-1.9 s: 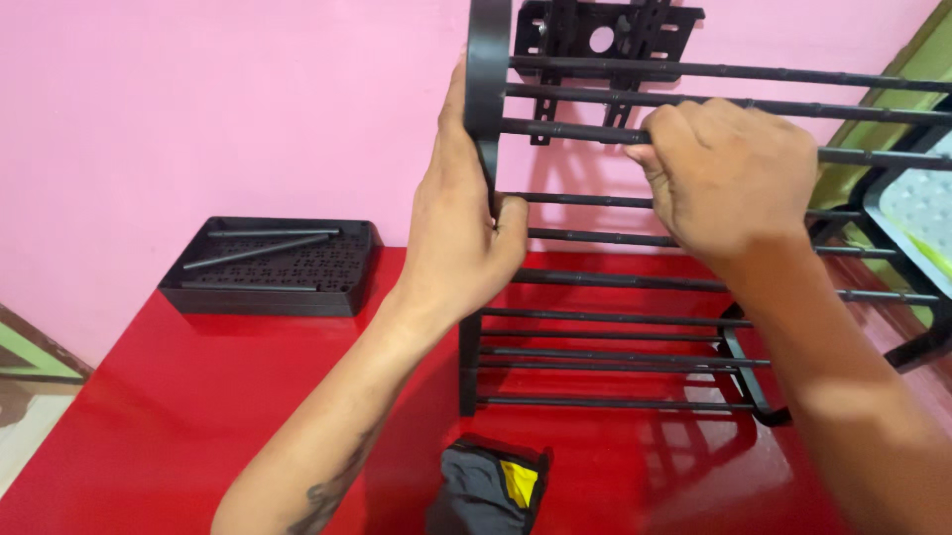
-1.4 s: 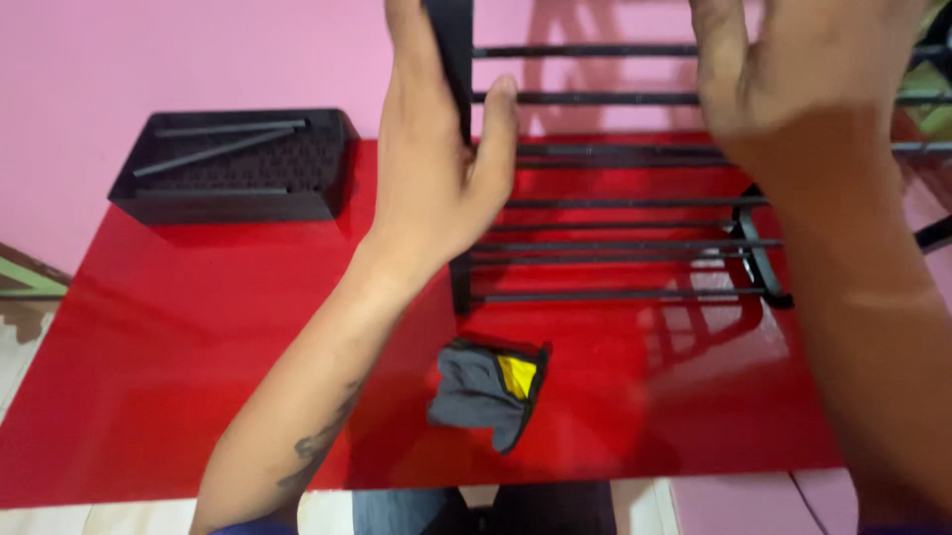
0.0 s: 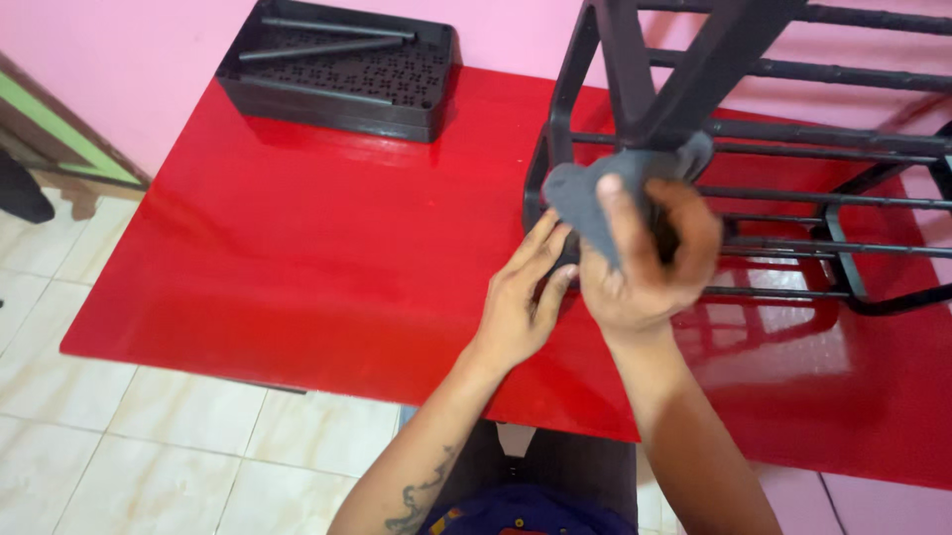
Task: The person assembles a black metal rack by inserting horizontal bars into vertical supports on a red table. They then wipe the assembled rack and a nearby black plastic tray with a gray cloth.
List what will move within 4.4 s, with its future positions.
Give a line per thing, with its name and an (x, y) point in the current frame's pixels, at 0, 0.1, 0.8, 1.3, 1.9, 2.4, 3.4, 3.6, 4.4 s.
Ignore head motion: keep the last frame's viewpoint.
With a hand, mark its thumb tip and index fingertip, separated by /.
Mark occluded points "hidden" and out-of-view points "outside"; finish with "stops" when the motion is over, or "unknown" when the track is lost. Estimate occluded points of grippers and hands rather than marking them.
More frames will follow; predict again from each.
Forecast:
black tiered rack: (759, 134) (755, 136) (736, 132) (752, 130) (805, 121) (808, 115) (842, 122) (860, 119) (921, 174)
gray cloth with yellow underside: (617, 193) (600, 235) (590, 239) (605, 216) (642, 178) (644, 163) (675, 296) (919, 350) (937, 432)
left hand: (568, 271)/(570, 225) (564, 272)/(572, 237) (560, 280)/(574, 257) (570, 280)/(567, 225) (571, 274)/(568, 209) (569, 265)/(563, 200) (567, 263)/(560, 188) (586, 268)/(542, 195) (626, 275)/(588, 183)
right hand: (593, 218)/(613, 197) (580, 245)/(581, 230) (571, 265)/(571, 238) (571, 244)/(585, 213) (619, 200)/(614, 191) (603, 184)/(611, 174) (678, 288)/(687, 270) outside outside

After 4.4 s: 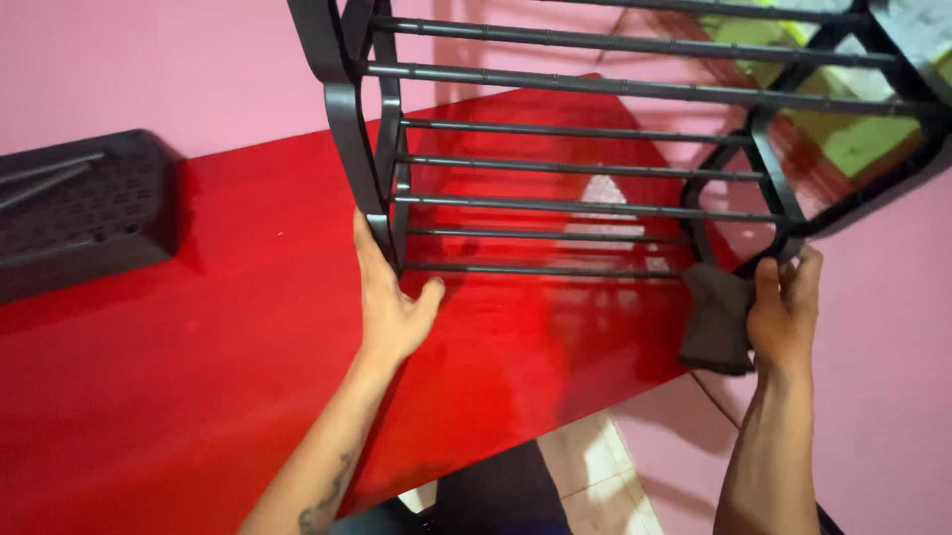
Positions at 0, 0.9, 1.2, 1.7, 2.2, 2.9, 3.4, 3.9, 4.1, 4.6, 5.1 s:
black tiered rack: (595, 126) (759, 152) (789, 138) (838, 108) (809, 77) (795, 53) (795, 53) (821, 32) (822, 34) (827, 41) (830, 47)
gray cloth with yellow underside: (718, 318) (715, 401) (706, 399) (697, 362) (664, 337) (714, 358) (765, 290) (904, 181) outside (895, 197) (888, 191)
left hand: (433, 281)/(358, 210) (539, 154)/(480, 75) (555, 137)/(497, 56) (598, 156)/(554, 93) (628, 135)/(584, 102) (621, 204)/(600, 168) (747, 342)/(772, 282) (859, 168)/(892, 74) (841, 175)/(878, 107) (831, 188)/(867, 116) (819, 198)/(861, 125)
right hand: (767, 264)/(776, 247) (769, 364)/(793, 369) (764, 363)/(794, 375) (754, 325)/(782, 342) (703, 294)/(735, 288) (813, 337)/(782, 337) (770, 298)/(793, 278) (923, 157)/(942, 115) outside (867, 182)/(892, 177) (856, 194)/(861, 187)

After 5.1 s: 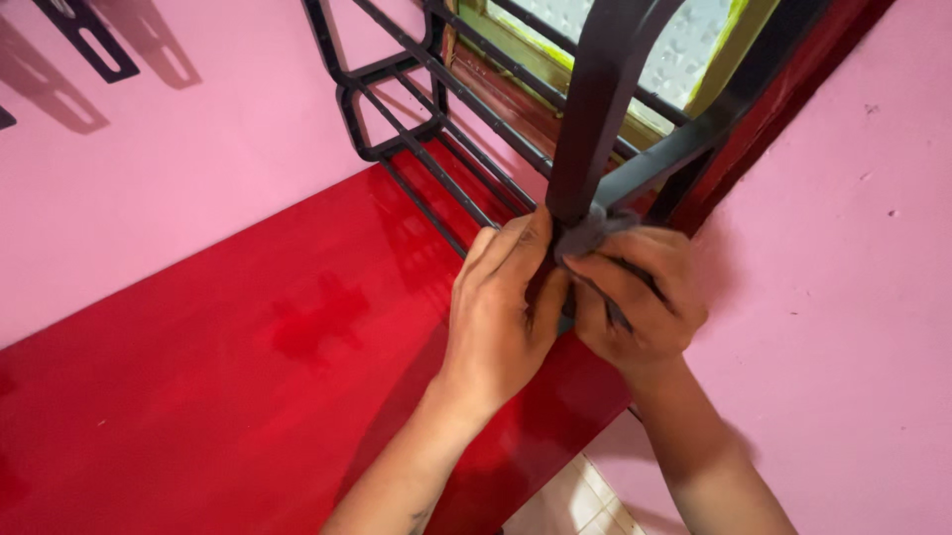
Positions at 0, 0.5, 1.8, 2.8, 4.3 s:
black tiered rack: (513, 134) (503, 135) (504, 76) (504, 76) (506, 129)
gray cloth with yellow underside: (599, 250) (609, 249) (654, 262) (663, 250) (705, 196)
left hand: (558, 267)/(551, 204) (563, 255)/(549, 192) (469, 246)/(379, 120) (540, 274)/(449, 152) (596, 238)/(548, 177)
right hand: (582, 255)/(576, 255) (595, 236)/(603, 226) (651, 242)/(675, 236) (650, 208)/(690, 192) (703, 145)/(706, 118)

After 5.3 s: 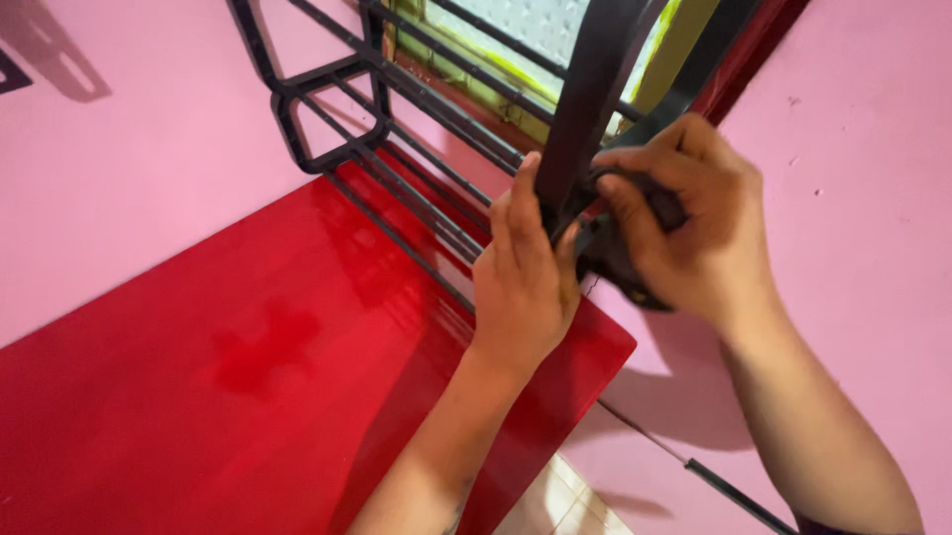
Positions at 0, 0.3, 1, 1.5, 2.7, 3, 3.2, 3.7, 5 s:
black tiered rack: (469, 134) (478, 156) (461, 161) (469, 162) (499, 190) (490, 267) stops
gray cloth with yellow underside: (625, 230) (669, 173) (646, 205) (614, 234) (583, 318) (581, 387) (545, 425) (401, 478) (380, 488)
left hand: (577, 223)/(524, 159) (582, 232)/(535, 163) (565, 231)/(521, 159) (570, 230)/(523, 168) (541, 314)/(514, 259) (535, 350)/(500, 292) (549, 449)/(506, 361) (355, 471)/(333, 430) (293, 520)/(273, 474)
right hand: (612, 182)/(610, 163) (692, 136)/(686, 125) (636, 185)/(629, 173) (612, 217)/(611, 202) (585, 272)/(583, 263) (584, 345)/(577, 322) (550, 395)/(561, 345) (450, 466)/(442, 438) (439, 426)/(439, 411)

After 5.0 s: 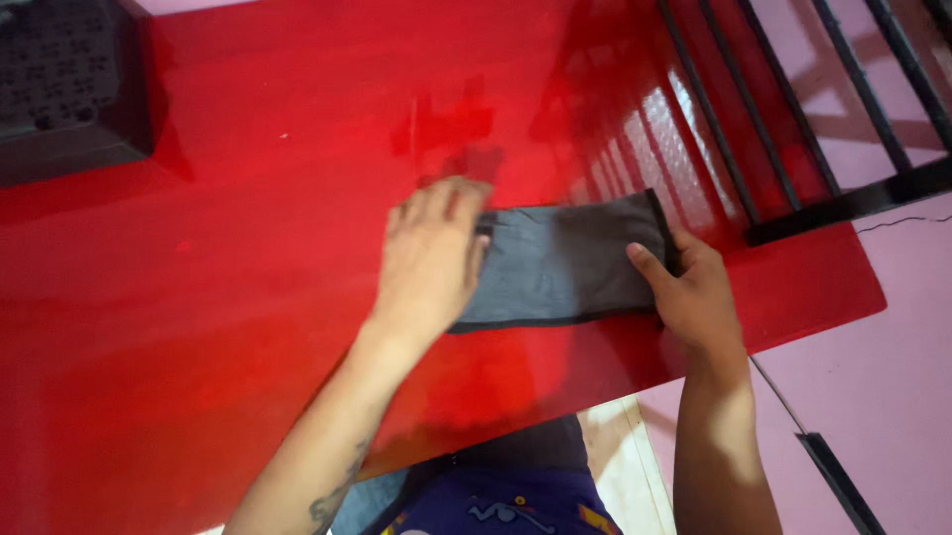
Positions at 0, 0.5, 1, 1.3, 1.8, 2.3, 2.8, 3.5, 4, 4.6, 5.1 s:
black tiered rack: (840, 104) (840, 104) (840, 104) (840, 104) (840, 104) (840, 104) (840, 104) (840, 104) (840, 104) (878, 104) (878, 82)
gray cloth with yellow underside: (558, 265) (599, 254) (608, 255) (553, 256) (549, 250) (545, 261) (551, 270) (659, 289) (748, 300) (913, 299) (897, 253)
left hand: (486, 239)/(488, 189) (503, 273)/(520, 244) (563, 285)/(579, 226) (497, 212)/(503, 182) (503, 225)/(503, 201) (559, 336)/(580, 252) (573, 232)/(570, 185) (657, 267)/(641, 235) (713, 325)/(738, 283) (800, 266)/(829, 198) (808, 243)/(850, 194)
right hand: (633, 248)/(634, 235) (686, 229)/(715, 208) (666, 232)/(697, 215) (539, 271)/(559, 237) (511, 314)/(524, 272) (588, 329)/(592, 285) (597, 290)/(620, 276) (674, 282)/(698, 268) (739, 293)/(758, 288) (894, 298)/(948, 281) (841, 268)/(875, 228)

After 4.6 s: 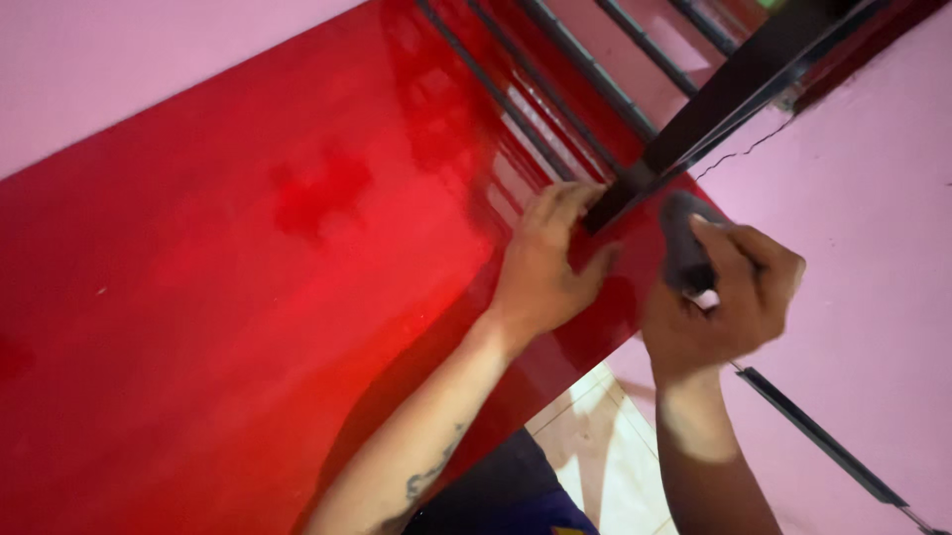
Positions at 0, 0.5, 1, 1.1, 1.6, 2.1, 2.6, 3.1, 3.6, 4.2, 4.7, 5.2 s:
black tiered rack: (647, 74) (642, 57) (638, 47) (640, 48) (638, 30) (642, 17) outside outside outside outside outside outside
gray cloth with yellow underside: (686, 245) (660, 212) (666, 215) (674, 218) (763, 148) (827, 117) (769, 133) (803, 113) outside outside outside outside
left hand: (605, 243)/(597, 183) (608, 220)/(617, 172) (621, 214)/(622, 172) (628, 208)/(625, 167) (635, 212)/(641, 158) (646, 203)/(647, 154) (642, 203)/(643, 161) (659, 199)/(662, 124) (725, 157)/(720, 90) (848, 107)/outside (833, 112)/outside (816, 108)/outside
right hand: (677, 246)/(696, 225) (632, 236)/(633, 198) (650, 233)/(651, 197) (652, 227)/(661, 204) (666, 191)/(659, 159) (710, 154)/(711, 129) (691, 164)/(679, 128) (709, 154)/(697, 119) outside outside outside outside

